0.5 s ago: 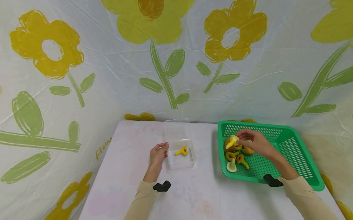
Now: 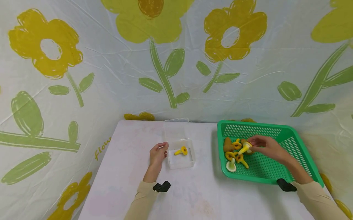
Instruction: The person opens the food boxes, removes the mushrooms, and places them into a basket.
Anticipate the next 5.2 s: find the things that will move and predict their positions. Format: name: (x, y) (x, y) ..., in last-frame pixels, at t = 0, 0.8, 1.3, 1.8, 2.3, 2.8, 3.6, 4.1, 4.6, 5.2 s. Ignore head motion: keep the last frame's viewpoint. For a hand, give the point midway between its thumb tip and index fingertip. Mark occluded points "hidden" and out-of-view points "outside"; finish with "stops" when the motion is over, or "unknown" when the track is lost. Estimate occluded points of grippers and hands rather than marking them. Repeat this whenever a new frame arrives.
yellow mushroom with pale cap: (245, 148) (253, 159) stops
yellow mushroom with orange-centered cap: (182, 151) (182, 151) (182, 151) (182, 151) (182, 151) (182, 151) (182, 151) (182, 151) (178, 152) (175, 153)
right hand: (255, 145) (263, 156) (262, 155) (252, 145) (239, 139) (224, 137) (199, 141) (187, 147) (181, 151) (180, 154)

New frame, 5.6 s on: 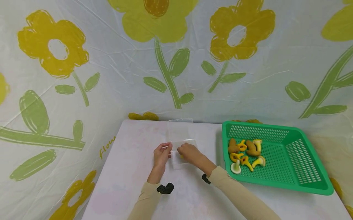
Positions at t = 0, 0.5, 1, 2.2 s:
yellow mushroom with orange-centered cap: (182, 154) (187, 155) (194, 153) hidden
right hand: (187, 155) (189, 153) (197, 148) unknown

